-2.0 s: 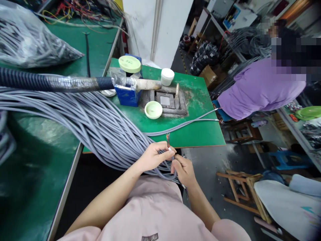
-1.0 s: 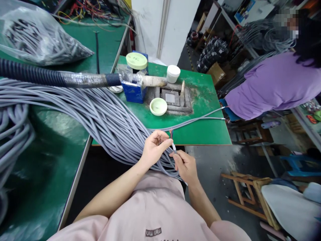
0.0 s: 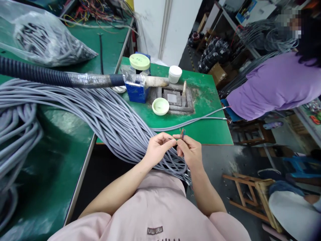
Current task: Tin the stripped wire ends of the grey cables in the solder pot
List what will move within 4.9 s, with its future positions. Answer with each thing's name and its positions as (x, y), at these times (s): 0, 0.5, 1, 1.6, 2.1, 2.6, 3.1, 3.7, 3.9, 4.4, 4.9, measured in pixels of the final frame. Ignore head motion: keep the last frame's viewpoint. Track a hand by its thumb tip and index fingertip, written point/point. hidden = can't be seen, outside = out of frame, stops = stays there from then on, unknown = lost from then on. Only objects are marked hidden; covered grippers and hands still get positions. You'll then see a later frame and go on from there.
grey cable with stripped wire ends: (183, 146) (184, 149) (185, 150) (185, 150) (191, 154) (195, 153) (190, 134) (190, 131) (196, 122) (194, 121) (193, 120)
left hand: (178, 140)/(174, 142) (182, 146)/(177, 148) (175, 140)/(171, 147) (174, 139)/(168, 148) (178, 143)/(176, 149) (158, 126)/(156, 132) (161, 128)/(158, 133) stops
right hand: (178, 140)/(172, 137) (182, 139)/(178, 141) (178, 143)/(179, 150) (178, 144)/(180, 153) (186, 140)/(184, 146) (184, 126)/(189, 136) (162, 107)/(169, 109) (163, 105)/(168, 107) (174, 95)/(179, 99) (176, 97)/(177, 100) (177, 99)/(177, 101)

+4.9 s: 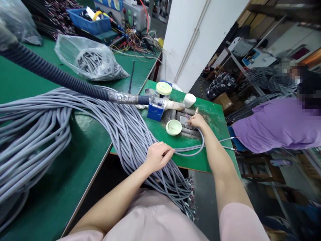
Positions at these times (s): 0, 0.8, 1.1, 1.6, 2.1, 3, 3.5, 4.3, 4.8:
grey cable with stripped wire ends: (203, 145) (201, 156) (199, 157) (205, 152) (203, 148) (206, 169) (198, 188) (191, 175) (184, 178)
left hand: (174, 150)/(171, 154) (174, 150)/(171, 153) (174, 150)/(171, 154) (174, 150)/(171, 154) (174, 150)/(171, 154) (175, 150)/(173, 153) (184, 157)/(181, 153) (179, 165)/(181, 164) (187, 163)/(189, 161)
right hand: (189, 122)/(189, 124) (176, 126)/(183, 128) (175, 128)/(178, 131) (183, 121)/(188, 126) (189, 122)/(190, 125) (188, 134)/(189, 140) (183, 152)/(187, 161) (193, 182)/(185, 162) (183, 183)/(180, 171)

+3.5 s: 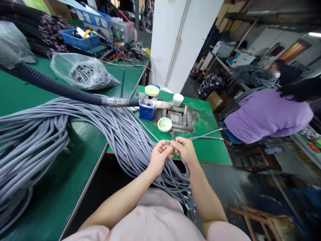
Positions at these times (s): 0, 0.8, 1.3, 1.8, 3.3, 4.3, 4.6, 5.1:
grey cable with stripped wire ends: (187, 170) (177, 158) (172, 162) (176, 173) (176, 178) (179, 176) (178, 174) (176, 169)
left hand: (172, 146)/(171, 144) (167, 151)/(169, 150) (173, 147)/(177, 148) (178, 153)/(181, 156) (183, 161)/(185, 165) (180, 159)/(182, 160) (178, 154)/(179, 156) (172, 147)/(175, 149)
right hand: (171, 142)/(176, 149) (178, 162)/(172, 149) (172, 166)/(170, 158) (185, 156)/(182, 158) (183, 143)/(182, 149) (184, 147)/(183, 154) (184, 150)/(182, 147) (177, 159)/(171, 153)

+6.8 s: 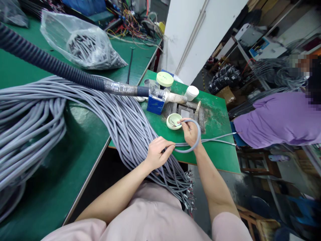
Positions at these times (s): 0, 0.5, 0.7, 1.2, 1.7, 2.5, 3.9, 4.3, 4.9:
grey cable with stripped wire ends: (199, 139) (216, 125) (213, 121) (208, 119) (216, 148) (194, 194) (189, 194) (195, 198) hidden
left hand: (174, 146)/(176, 146) (172, 145)/(175, 145) (173, 146)/(175, 144) (173, 146)/(175, 145) (171, 146)/(175, 145) (194, 168)/(192, 164) (187, 160)/(185, 164) (191, 163)/(192, 160) (183, 147)/(183, 143)
right hand: (183, 122)/(179, 122) (204, 108)/(200, 108) (202, 108)/(199, 108) (198, 107)/(195, 108) (204, 123)/(199, 119) (191, 185)/(190, 181) (187, 181)/(184, 178) (200, 185)/(198, 182) (189, 186)/(187, 178)

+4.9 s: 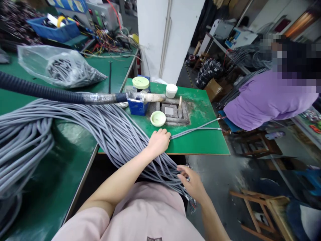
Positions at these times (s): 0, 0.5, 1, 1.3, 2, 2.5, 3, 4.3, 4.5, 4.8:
grey cable with stripped wire ends: (205, 129) (197, 139) (210, 145) (173, 157) (170, 155) (172, 160) (174, 160) (185, 156) (192, 166) (193, 145)
left hand: (169, 140)/(169, 137) (168, 141)/(170, 140) (174, 156)/(175, 145) (165, 143)/(168, 143) (158, 138)/(157, 138) (165, 146)/(162, 148) (168, 150)/(167, 151) (174, 144)/(171, 147) (169, 142)/(167, 144) (165, 143)/(165, 145)
right hand: (180, 174)/(177, 167) (173, 154)/(171, 148) (206, 148)/(199, 144) (176, 168)/(170, 166) (168, 159)/(164, 160) (166, 155)/(162, 145) (169, 151)/(163, 144) (179, 144)/(176, 150) (175, 128)/(175, 136) (163, 115)/(167, 120)

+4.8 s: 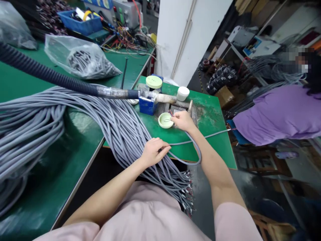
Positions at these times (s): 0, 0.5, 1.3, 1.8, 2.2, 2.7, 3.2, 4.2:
grey cable with stripped wire ends: (199, 154) (197, 152) (204, 145) (203, 144) (204, 144) (206, 145) (198, 171) (182, 160)
left hand: (170, 148)/(170, 149) (167, 148)/(168, 149) (166, 147)/(166, 148) (166, 148)/(166, 148) (166, 147)/(166, 148) (166, 147)/(166, 148) (172, 142)/(171, 140) (174, 147)/(177, 140)
right hand: (172, 118)/(175, 124) (167, 120)/(169, 123) (186, 112)/(186, 113) (184, 112)/(184, 113) (185, 112)/(185, 113) (187, 111)/(187, 115) (183, 132)/(186, 142) (178, 155)/(181, 140)

